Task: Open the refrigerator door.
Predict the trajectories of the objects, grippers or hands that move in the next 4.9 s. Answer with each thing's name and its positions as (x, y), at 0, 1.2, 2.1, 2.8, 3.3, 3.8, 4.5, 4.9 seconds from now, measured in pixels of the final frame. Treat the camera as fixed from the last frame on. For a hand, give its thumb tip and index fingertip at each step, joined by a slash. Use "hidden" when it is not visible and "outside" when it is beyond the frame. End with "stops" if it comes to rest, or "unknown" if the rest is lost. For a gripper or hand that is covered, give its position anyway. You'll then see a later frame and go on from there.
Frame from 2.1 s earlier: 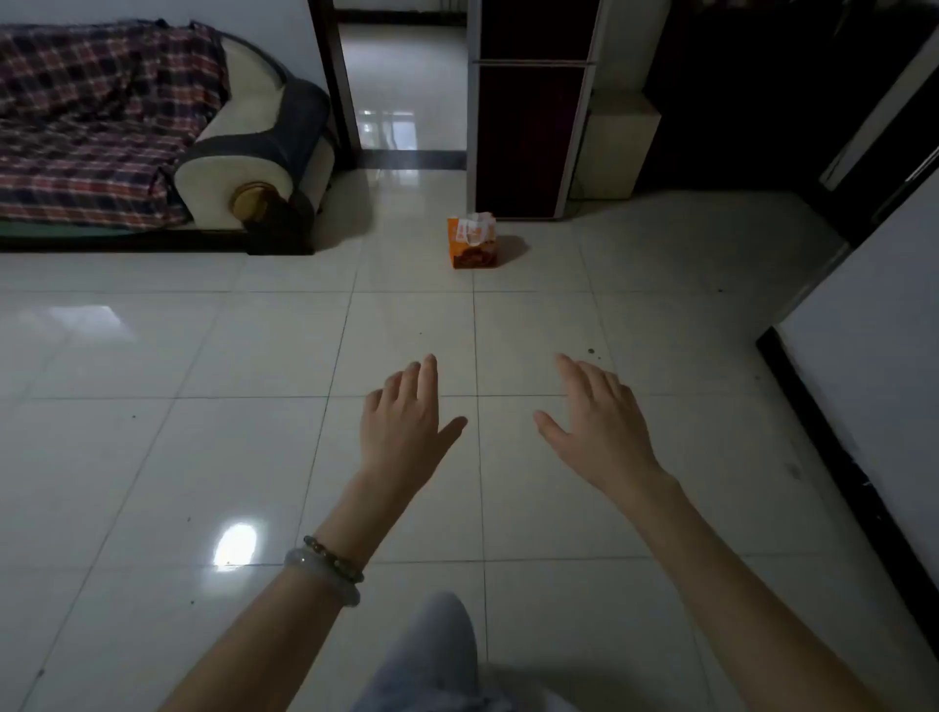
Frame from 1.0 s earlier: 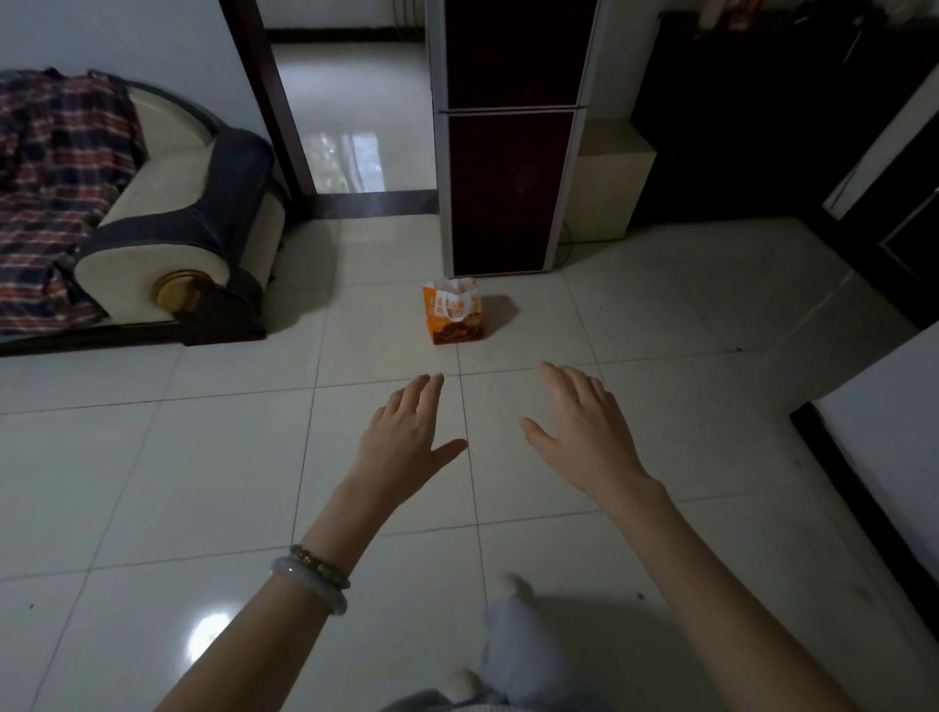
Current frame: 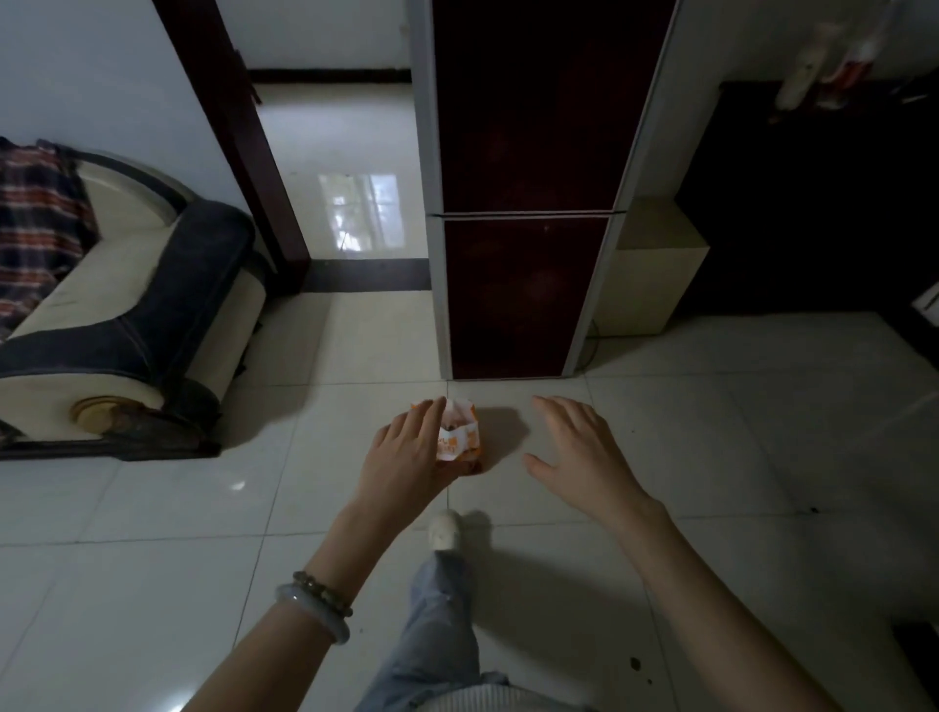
dark red upper refrigerator door: (543, 103) (543, 103) (543, 103) outside outside (580, 27) (637, 34) (726, 42)
left hand: (468, 467)/(440, 399) (449, 199)/(431, 163) (437, 25)/outside (444, 30)/outside (442, 44)/outside (468, 95)/(457, 36) (626, 152)/(622, 87) (718, 182)/(741, 107)
right hand: (521, 452)/(535, 392) (474, 199)/(482, 166) (461, 13)/outside (460, 48)/outside (464, 47)/outside (473, 83)/(500, 10) (616, 142)/(659, 54) (731, 176)/(778, 102)

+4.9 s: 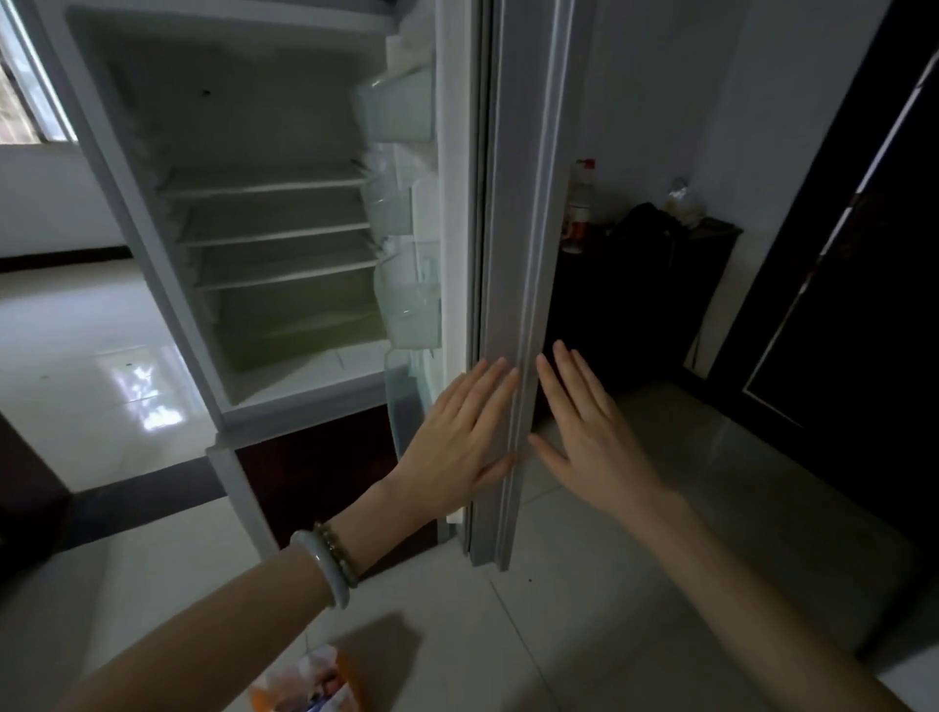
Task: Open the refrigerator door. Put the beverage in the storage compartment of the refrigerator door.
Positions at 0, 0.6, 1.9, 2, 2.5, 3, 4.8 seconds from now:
dark red upper refrigerator door: (477, 264) (507, 239) (561, 203) (561, 206) (549, 230) stops
left hand: (518, 450)/(511, 370) (453, 430)/(453, 381) (523, 396)/(526, 357) (522, 402)/(527, 364) (534, 413)/(536, 373) (441, 398)/(424, 362) outside
right hand: (529, 434)/(545, 357) (481, 364)/(480, 300) (627, 292)/(630, 243) (629, 297)/(629, 246) (624, 301)/(626, 248) (459, 390)/(448, 350) unknown

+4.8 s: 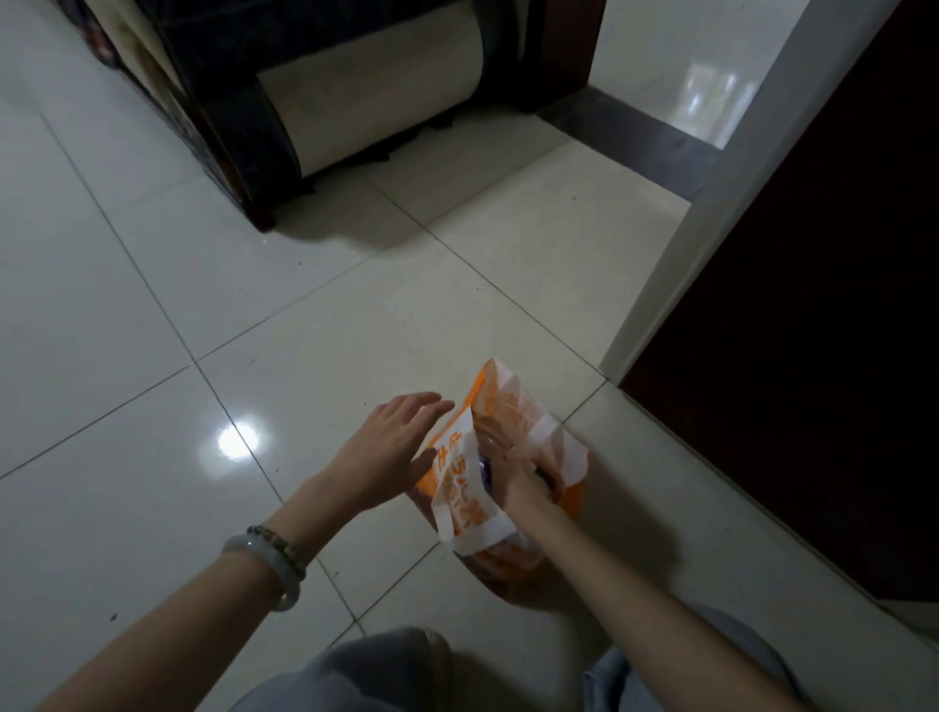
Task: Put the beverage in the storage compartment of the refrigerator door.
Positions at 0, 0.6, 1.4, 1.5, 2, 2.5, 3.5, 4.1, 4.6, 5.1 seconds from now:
blue beverage can: hidden (594, 438) (596, 433) (595, 430) (726, 371) hidden hidden hidden hidden hidden
red-capped water bottle: hidden (532, 484) (521, 468) (530, 467) (589, 322) hidden hidden hidden hidden hidden
left hand: (440, 450)/(452, 400) (499, 434)/(503, 411) (479, 469)/(493, 448) (491, 453)/(504, 429) (536, 351)/(535, 299) unknown

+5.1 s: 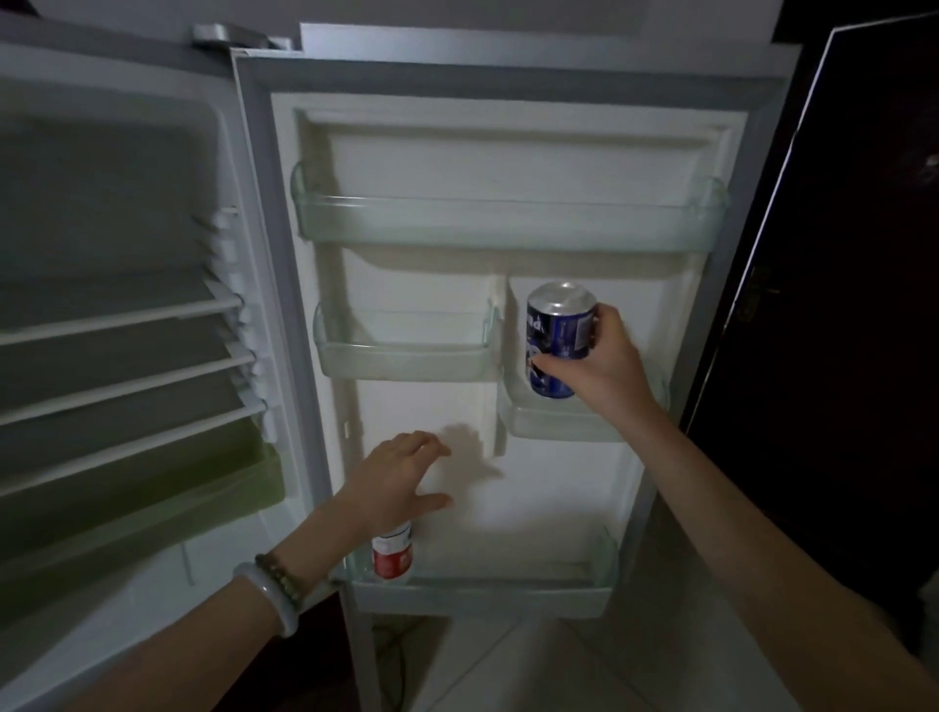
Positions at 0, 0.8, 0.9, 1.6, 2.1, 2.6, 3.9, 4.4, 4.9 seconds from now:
blue beverage can: (559, 341) (545, 367) stops
left hand: (448, 500)/(446, 449) (415, 547)/(407, 505) (393, 576)/(379, 529) outside outside outside outside outside outside
right hand: (534, 362)/(569, 315) (462, 472)/(483, 379) (420, 535)/(425, 439) outside outside outside outside outside outside

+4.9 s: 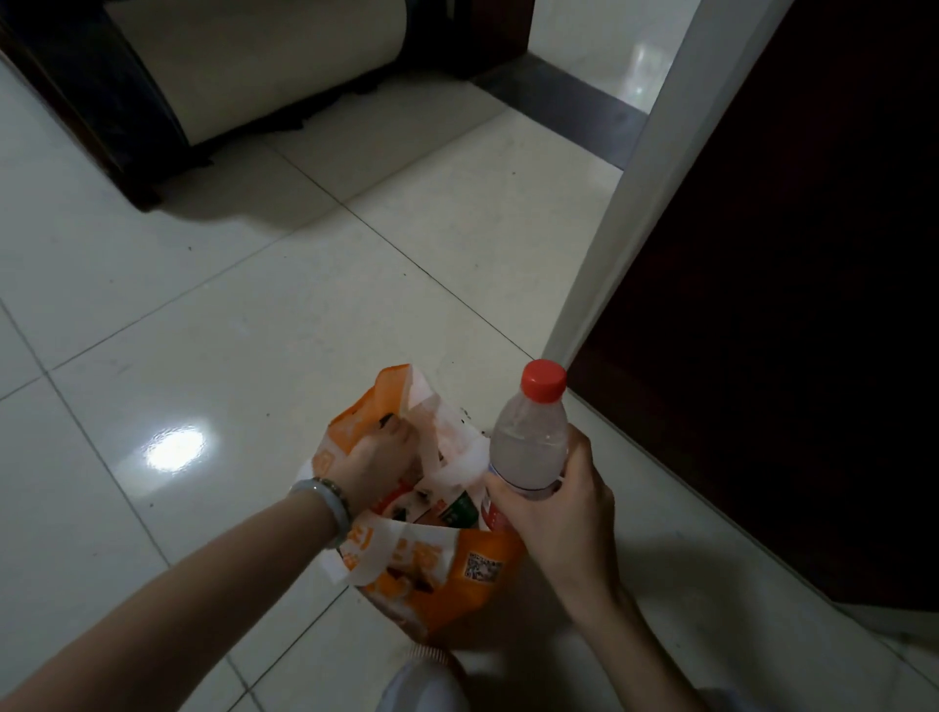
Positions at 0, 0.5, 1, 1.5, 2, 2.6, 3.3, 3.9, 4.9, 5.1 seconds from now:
left hand: (396, 464)/(396, 446) (384, 447)/(412, 417) (425, 493)/(440, 457) unknown

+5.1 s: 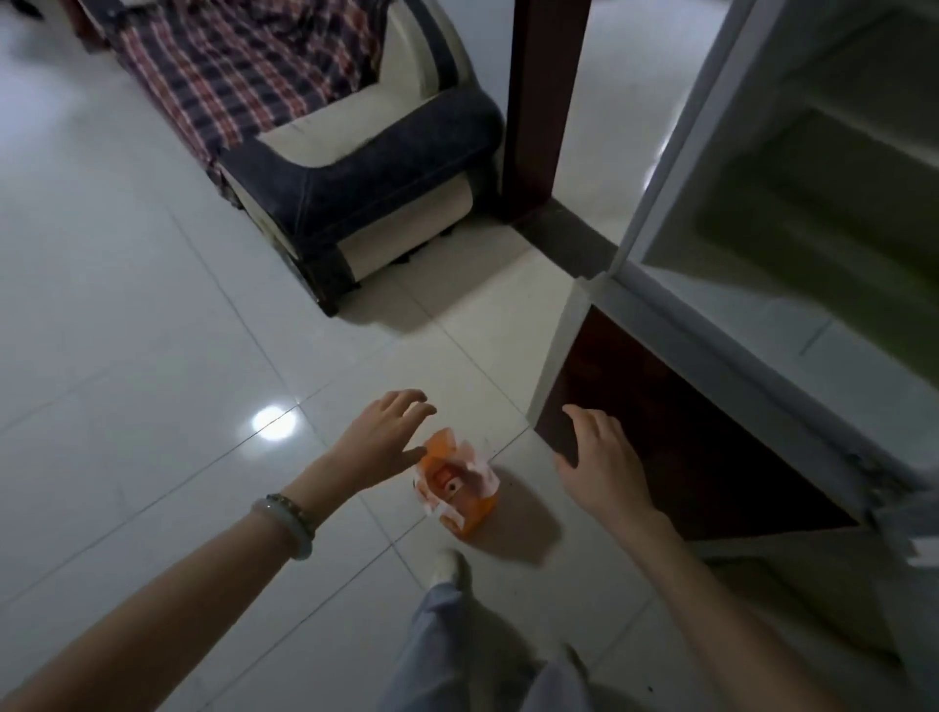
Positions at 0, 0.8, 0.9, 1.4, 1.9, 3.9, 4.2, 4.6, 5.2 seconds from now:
red-capped water bottle: (452, 484) (452, 484) (452, 484) (451, 480) (451, 479) (483, 457) (487, 455) (480, 445) (548, 417)
white-capped clear bottle: hidden hidden hidden hidden hidden (457, 498) (450, 473) (447, 451) (495, 403)
left hand: (428, 452)/(434, 409) (441, 472)/(442, 455) (446, 475)/(447, 458) (458, 495)/(471, 485) (463, 489)/(474, 484) (460, 508)/(448, 486) (457, 488)/(450, 469) (455, 464)/(447, 441) (507, 428)/(496, 387)
right hand: (557, 447)/(568, 402) (474, 467)/(473, 449) (468, 467)/(468, 447) (472, 486)/(470, 458) (473, 476)/(476, 456) (472, 481)/(483, 451) (474, 477)/(487, 447) (468, 467)/(482, 441) (520, 450)/(549, 413)

